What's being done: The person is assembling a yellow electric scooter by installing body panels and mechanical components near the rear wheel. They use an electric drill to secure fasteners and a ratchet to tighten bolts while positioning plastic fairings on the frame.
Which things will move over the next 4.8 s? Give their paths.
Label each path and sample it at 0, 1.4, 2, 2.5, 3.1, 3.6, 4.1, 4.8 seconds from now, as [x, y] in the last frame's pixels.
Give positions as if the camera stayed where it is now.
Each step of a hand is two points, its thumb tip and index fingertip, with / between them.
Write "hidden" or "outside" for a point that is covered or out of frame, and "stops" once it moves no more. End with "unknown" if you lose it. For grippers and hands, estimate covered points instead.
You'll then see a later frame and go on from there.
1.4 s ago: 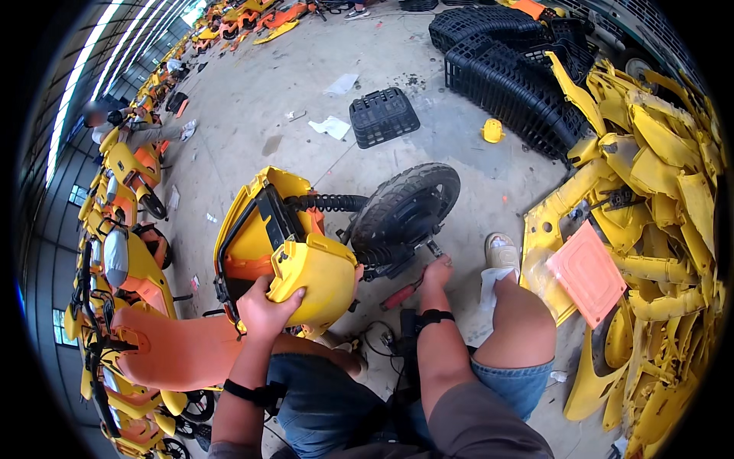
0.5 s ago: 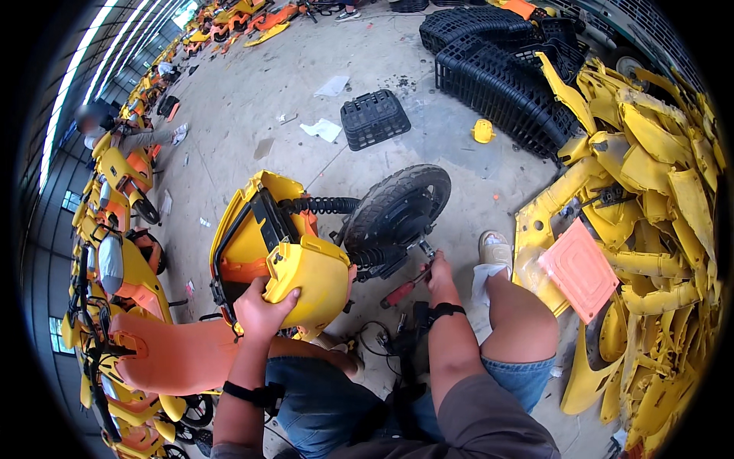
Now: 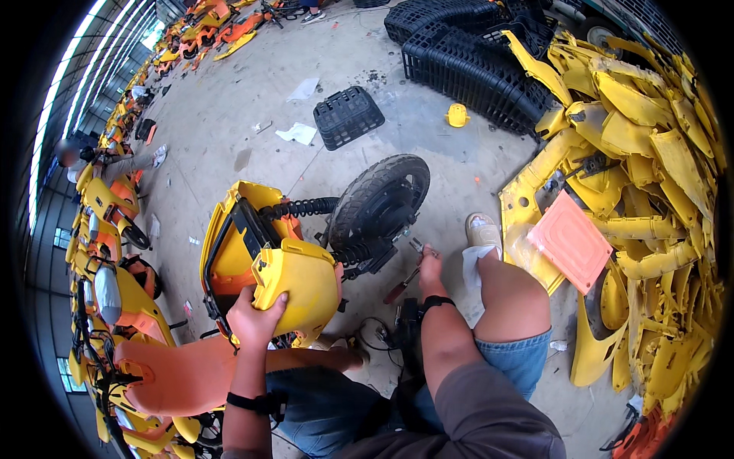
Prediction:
yellow and orange electric scooter: [266, 279] [281, 271] [281, 274] [278, 273] [280, 271] [274, 278] [262, 285] [250, 292]
red-handled ratchet wrench: [411, 277] [447, 308] stops
left hand: [283, 297]/[257, 291] [277, 292]/[253, 289] [281, 300]/[255, 294] [272, 299]/[251, 291] [279, 296]/[255, 291] [282, 304]/[254, 299] [291, 306]/[264, 296] [304, 293]/[276, 287]
right hand: [428, 244]/[427, 250] [410, 232]/[410, 237] [405, 233]/[404, 240] [413, 228]/[410, 231] [407, 229]/[406, 237] [412, 230]/[405, 236] [420, 233]/[412, 239] [428, 217]/[422, 226]

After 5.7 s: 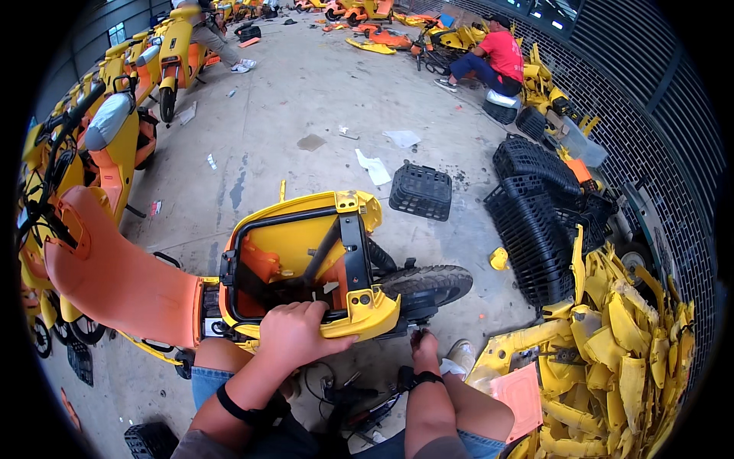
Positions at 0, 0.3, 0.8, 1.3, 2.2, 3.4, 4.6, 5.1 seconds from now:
yellow and orange electric scooter: [287, 287] [278, 283] [292, 276] [310, 280] [333, 287] [326, 293] stops
small metal axle nut: hidden hidden hidden hidden [416, 337] [393, 354] [407, 323] [406, 321]
left hand: [350, 337]/[318, 320] [357, 340]/[324, 320] [350, 337]/[324, 310] [345, 338]/[322, 307] [330, 326]/[303, 299] [313, 310]/[288, 289] [316, 314]/[284, 287] [315, 315]/[282, 286]
right hand: [425, 329]/[421, 328] [432, 335]/[432, 332] [382, 384]/[381, 389] [368, 381]/[374, 387] [411, 334]/[415, 334] [387, 352]/[394, 354] [417, 326]/[410, 321] [413, 324]/[404, 320]

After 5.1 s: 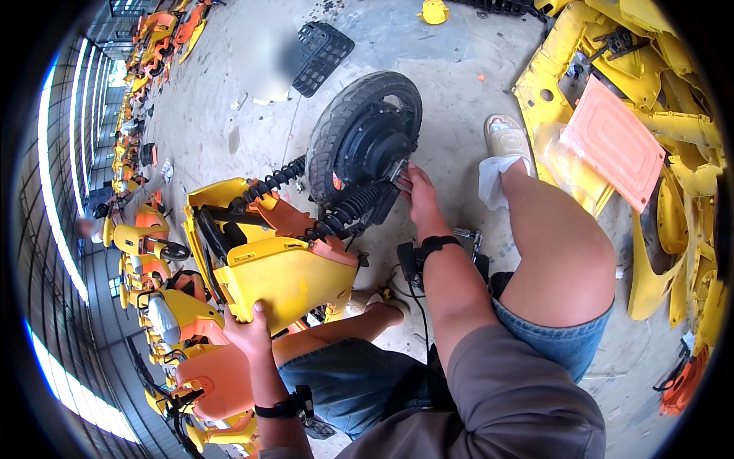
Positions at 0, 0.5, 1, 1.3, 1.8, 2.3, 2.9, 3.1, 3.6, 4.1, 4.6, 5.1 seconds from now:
yellow and orange electric scooter: [266, 264] [264, 262] [262, 263] [260, 258] [249, 266] [253, 309] [253, 323] [263, 307] [253, 319] [251, 317] [237, 331] [243, 317]
red-handled ratchet wrench: [476, 243] [476, 243] [471, 243] [476, 240] [476, 212] [398, 226] [303, 291] [311, 294] [310, 291] [310, 282] [296, 286] [287, 297]
small metal axle nut: [405, 166] [449, 199] hidden hidden hidden hidden hidden hidden hidden hidden hidden hidden
left hand: [258, 301]/[241, 297] [266, 304]/[245, 299] [274, 314]/[242, 307] [271, 311]/[240, 304] [294, 284]/[266, 281] [285, 296]/[270, 293] [257, 357]/[233, 341] [198, 420]/[183, 417] [215, 458]/outside [208, 455]/[217, 457] [208, 451]/[215, 451] [193, 449]/[182, 453]
right hand: [411, 164]/[405, 166] [445, 197]/[449, 198] [462, 242]/[481, 246] [466, 240]/[480, 241] [470, 215]/[472, 216] [394, 154]/[396, 155] [302, 263]/[276, 225] [301, 266]/[276, 214] [298, 272]/[273, 229] [304, 269]/[277, 238] [290, 264]/[264, 221] [292, 277]/[269, 257]

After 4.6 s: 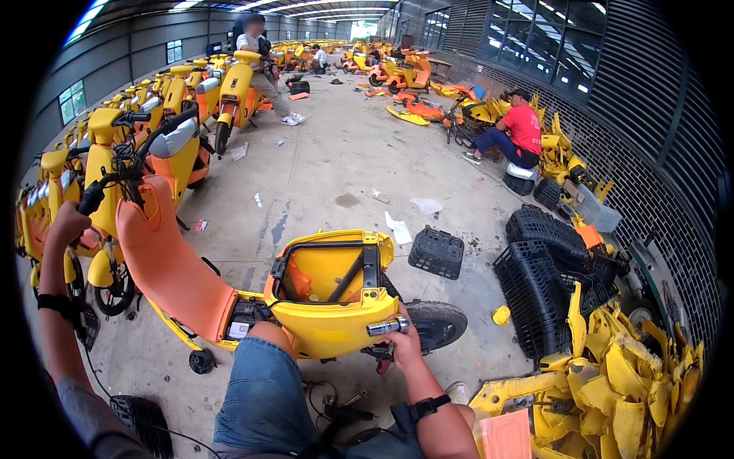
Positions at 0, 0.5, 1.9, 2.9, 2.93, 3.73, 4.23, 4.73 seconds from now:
yellow and orange electric scooter: [321, 308] [309, 300] [343, 296] [352, 305] stops
red-handled ratchet wrench: [390, 344] [387, 343] [391, 382] [389, 374] [389, 373] [382, 408] [399, 396] [396, 392]
left hand: [83, 228]/[75, 231] [97, 217]/[85, 193] [348, 339]/[336, 320] [332, 322]/[319, 298] [332, 322]/[318, 298] [334, 324]/[318, 301] [338, 327]/[321, 306] [341, 329]/[323, 309]
right hand: [384, 331]/[393, 302] [376, 335]/[379, 315] [425, 382]/[416, 385] [412, 367]/[401, 370] [411, 367]/[401, 371] [402, 407]/[397, 416] [412, 406]/[406, 407] [402, 419]/[394, 421]

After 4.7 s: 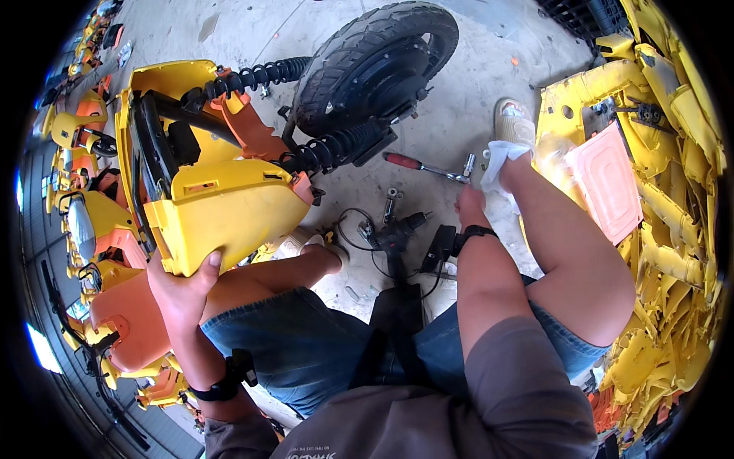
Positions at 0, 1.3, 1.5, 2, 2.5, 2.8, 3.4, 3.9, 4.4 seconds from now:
yellow and orange electric scooter: [206, 184] [205, 187] [207, 179] [203, 187] [205, 195] [201, 186] [199, 190] [199, 197] [206, 177]
black cordless drill: [398, 236] [398, 236] [398, 236] [391, 237] [416, 224] [415, 223] [415, 223] [421, 218] [403, 227]
left hand: [216, 252]/[191, 235] [214, 258]/[188, 240] [216, 253]/[190, 233] [212, 260]/[186, 243] [212, 264]/[185, 242] [207, 261]/[184, 241] [201, 261]/[177, 242] [200, 263]/[171, 241] [205, 254]/[178, 240]
right hand: [465, 186]/[459, 193] [430, 226]/[440, 230] [436, 218]/[447, 220] [401, 202]/[408, 202] [390, 208]/[397, 208] [384, 208]/[392, 207] [402, 201]/[407, 205] [381, 243]/[405, 243] [393, 248]/[408, 243]

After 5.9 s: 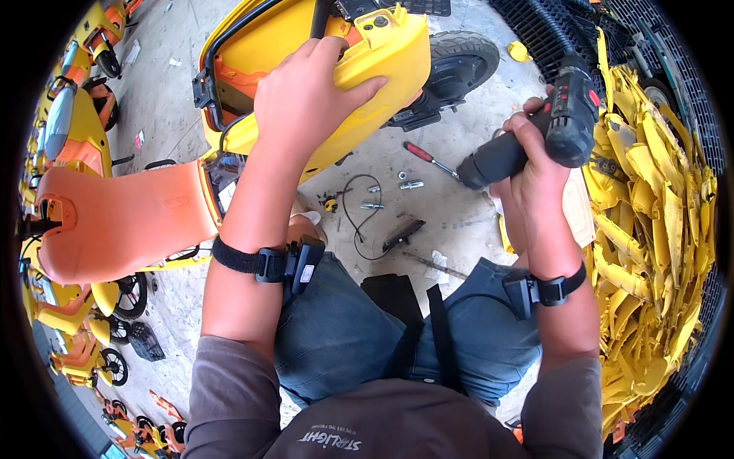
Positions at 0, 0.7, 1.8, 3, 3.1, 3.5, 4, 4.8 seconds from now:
black cordless drill: [548, 129] [508, 167] [512, 189] [447, 218] [414, 238] [361, 251] [362, 221] [349, 201]
left hand: [380, 83]/[341, 50] [387, 136]/[387, 128] [355, 209]/[350, 205] [416, 197]/[421, 142] [425, 205]/[421, 144] [403, 199]/[390, 185] [433, 211]/[429, 195] [406, 185]/[403, 174]
right hand: [516, 120]/[537, 98] [507, 165]/[482, 152] [517, 185]/[490, 182] [492, 221]/[424, 203] [469, 239]/[398, 237] [426, 228]/[423, 220] [448, 238]/[466, 223] [439, 186]/[449, 182]

